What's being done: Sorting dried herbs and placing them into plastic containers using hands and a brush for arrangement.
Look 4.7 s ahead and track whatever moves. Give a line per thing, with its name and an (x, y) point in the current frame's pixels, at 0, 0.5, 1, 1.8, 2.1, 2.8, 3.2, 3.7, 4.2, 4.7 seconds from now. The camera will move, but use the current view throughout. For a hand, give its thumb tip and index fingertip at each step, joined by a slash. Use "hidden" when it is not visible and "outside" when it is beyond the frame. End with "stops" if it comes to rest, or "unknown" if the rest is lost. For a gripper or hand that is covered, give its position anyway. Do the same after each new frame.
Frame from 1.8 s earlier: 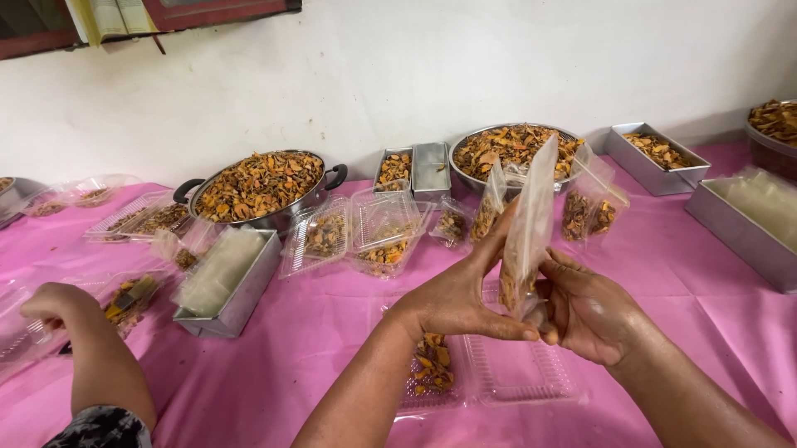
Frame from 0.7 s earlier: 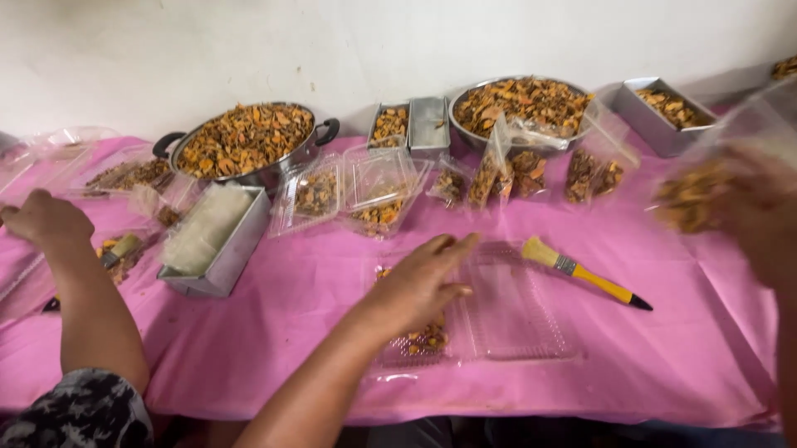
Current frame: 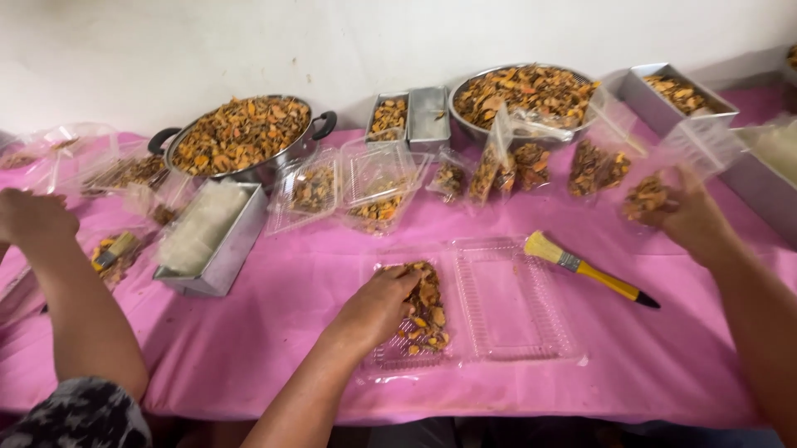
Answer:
zip bag of dried herbs: (666, 184) (667, 183) (650, 193) stops
yellow-handled brush: (590, 270) (590, 270) (590, 270) (526, 289) (553, 315) (413, 241) (348, 219) (347, 216) (305, 203) (322, 204)
small pile of dried herb slices: (421, 311) (421, 311) (421, 311) (421, 311) (421, 311) (421, 311) (413, 292) (429, 307) (432, 310) (448, 319)
flat orange dried herb slice: hidden hidden (428, 287) (409, 253) (410, 259) (450, 233) (447, 230) stops
left hand: (404, 309)/(421, 271) (408, 294)/(431, 270) (430, 299)/(431, 278) (407, 266)/(408, 270) (404, 270)/(407, 277) (445, 243)/(450, 227) (442, 240)/(450, 224) (439, 237)/(445, 225) stops
right hand: (638, 218)/(661, 163) (651, 227)/(663, 186) unknown

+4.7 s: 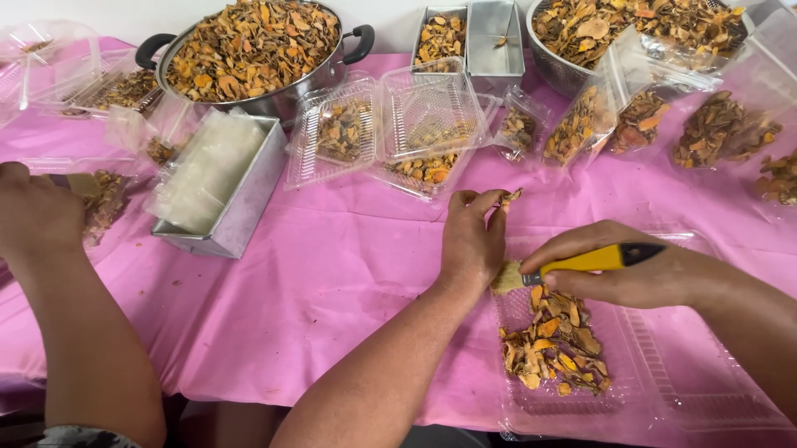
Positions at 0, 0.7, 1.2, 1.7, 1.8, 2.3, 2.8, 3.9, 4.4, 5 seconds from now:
yellow-handled brush: (578, 264) (632, 275) (640, 290) (638, 254) (611, 249) (571, 258) (574, 281) (531, 268) (611, 363) (585, 330)
small pile of dried herb slices: (554, 342) (557, 343) (557, 353) (557, 348) (557, 348) (557, 348) (557, 348) (557, 348) (542, 374) (545, 381)
right hand: (550, 280)/(523, 274) (593, 282)/(586, 286) (590, 294)/(588, 302) (586, 262)/(581, 270) (574, 254)/(570, 263) (537, 268)/(526, 265) (546, 293)/(520, 275) (535, 289)/(502, 275) (574, 387)/(530, 331) (553, 341)/(515, 306)

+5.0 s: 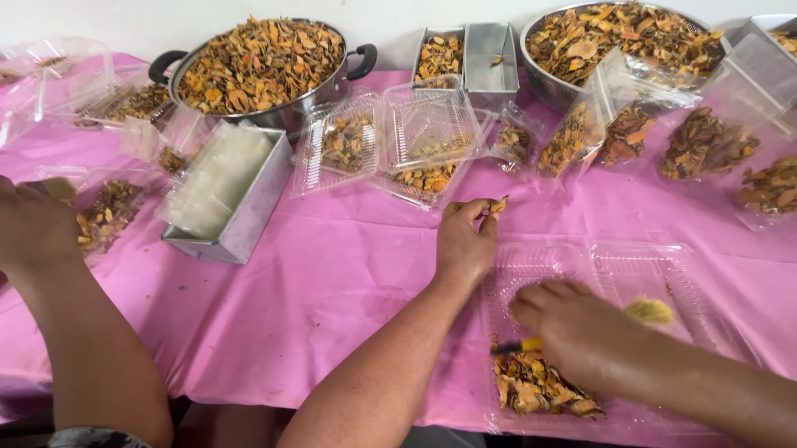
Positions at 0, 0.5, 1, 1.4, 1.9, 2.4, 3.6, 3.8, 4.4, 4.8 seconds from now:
yellow-handled brush: (575, 333) (664, 423) (605, 314) (615, 384) (688, 258) (694, 189) (695, 213) (706, 211) stops
open clear clamshell container: (598, 333) (596, 320) (615, 313) (618, 313) (635, 310) stops
small pile of dried herb slices: (538, 383) (549, 367) (559, 363) (545, 354) (577, 351) stops
flat orange dried herb slice: (498, 207) (502, 208) (504, 202) (503, 197) (526, 191) (551, 218) (536, 259) stops
left hand: (495, 215)/(496, 202) (502, 215)/(507, 208) (500, 213)/(501, 198) (499, 208)/(498, 193) (512, 202)/(516, 221) (541, 228)/(546, 217) (521, 274)/(522, 267) (552, 314)/(567, 306) (567, 341)/(555, 349) (577, 321)/(594, 318)
right hand: (545, 345)/(509, 311) (602, 419)/(580, 368) (578, 324)/(541, 288) (575, 389)/(538, 359) (656, 256)/(633, 239) (659, 192)/(645, 180) (651, 205)/(641, 216) (658, 205)/(644, 214) stops

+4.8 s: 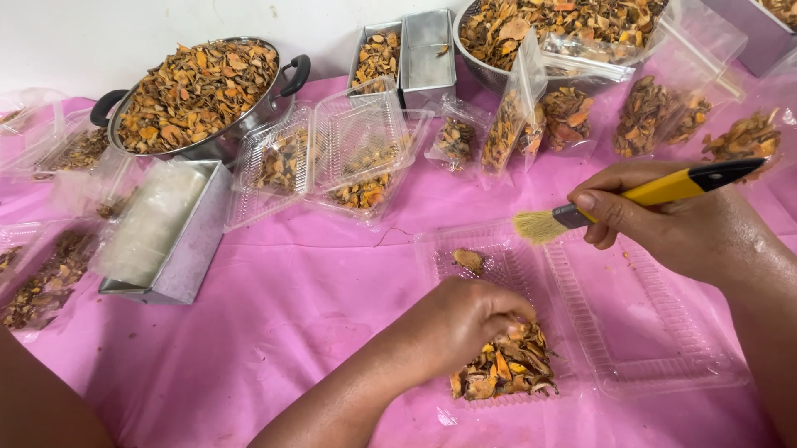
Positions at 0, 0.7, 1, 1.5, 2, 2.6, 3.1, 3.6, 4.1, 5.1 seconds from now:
yellow-handled brush: (635, 197) (627, 247) (653, 205) (634, 209) (655, 203) (657, 204) (643, 233) (648, 225) (647, 231) (638, 206)
small orange dried herb slice: (514, 327) (476, 250) (493, 250) (470, 262) hidden hidden hidden hidden hidden hidden
small orange dried herb slice: hidden hidden hidden hidden hidden (505, 313) (492, 250) (467, 263) (444, 275) (444, 275)
left hand: (515, 324)/(534, 318) (481, 237)/(486, 219) (490, 245)/(489, 214) (469, 235)/(478, 218) (483, 291)/(496, 288) (497, 313)/(511, 320) (488, 262)/(491, 248) (461, 249)/(462, 252) (472, 320)/(484, 327) (473, 237)/(475, 210)
right hand: (585, 197)/(575, 209) (568, 245)/(549, 248) (600, 190)/(577, 193) (585, 195)/(563, 201) (601, 182)/(579, 187) (608, 181)/(585, 187) (583, 222)/(568, 221) (592, 204)/(581, 201) (593, 208)/(579, 209) (587, 193)/(566, 208)

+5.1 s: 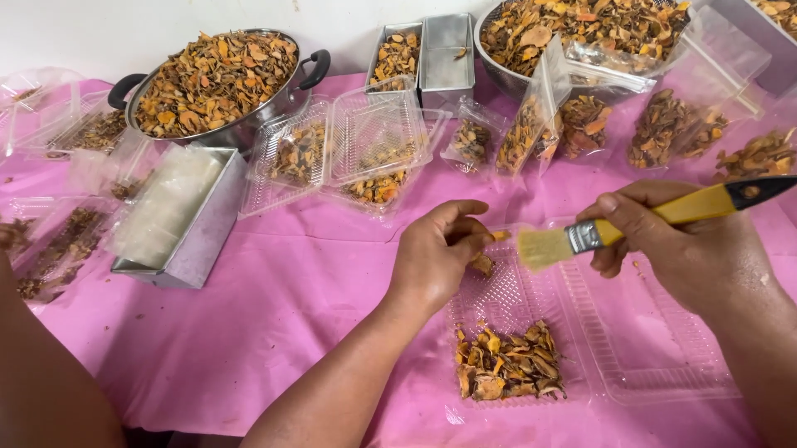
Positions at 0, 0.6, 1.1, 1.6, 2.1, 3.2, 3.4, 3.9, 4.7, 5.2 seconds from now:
yellow-handled brush: (656, 218) (677, 207) (668, 210) (683, 223) (641, 326) (666, 199) (659, 209) (689, 187) (688, 199) (683, 198)
thin orange dried herb slice: (499, 235) (474, 246) (474, 246) (474, 246) hidden hidden hidden hidden hidden hidden
pinch of dried herb slices: hidden hidden hidden (523, 320) (520, 257) (528, 272) (523, 255) (481, 260) (471, 264) (471, 264)
left hand: (488, 239)/(491, 213) (517, 348)/(544, 357) (509, 346)/(537, 359) (517, 318)/(530, 316) (509, 264)/(511, 255) (517, 265)/(526, 251) (505, 255)/(517, 232) (472, 253)/(485, 251) (531, 356)/(515, 340) (523, 342)/(511, 354)
right hand: (606, 202)/(584, 216) (635, 181)/(611, 193) (627, 185)/(606, 197) (654, 200)/(621, 202) (586, 320)/(570, 316) (655, 170)/(633, 202) (626, 188)/(613, 217) (694, 151)/(667, 177) (683, 161)/(656, 184) (682, 160)/(660, 185)

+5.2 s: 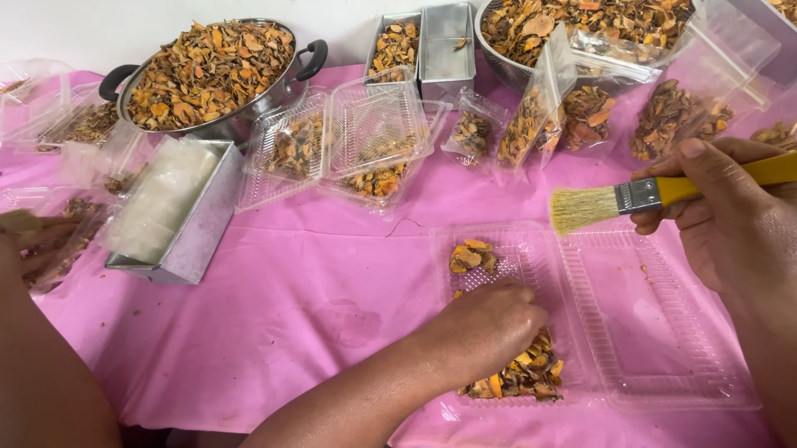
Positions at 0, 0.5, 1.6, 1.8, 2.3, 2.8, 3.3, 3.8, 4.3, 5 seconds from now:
yellow-handled brush: (689, 187) (661, 252) (686, 212) (685, 211) (683, 212) (699, 208) (686, 230) (707, 218) (698, 224) (674, 263)
pinch of dried herb slices: hidden hidden hidden hidden hidden (517, 303) (512, 247) (523, 245) stops
left hand: (525, 333)/(513, 345) (509, 239)/(513, 237) (488, 271)/(492, 267) (515, 353)/(517, 342) (479, 352)/(492, 355) (516, 304)/(522, 303) (508, 252)/(509, 244) (518, 246)/(520, 235) (514, 244)/(516, 231) (523, 252)/(521, 241)
right hand: (688, 148)/(665, 173) (615, 232)/(592, 241) (637, 182)/(621, 190) (642, 176)/(624, 191) (642, 175)/(626, 190) (680, 176)/(641, 187) (665, 209)/(632, 218) (703, 180)/(660, 201) (676, 198)/(642, 217) (642, 235)/(614, 247)

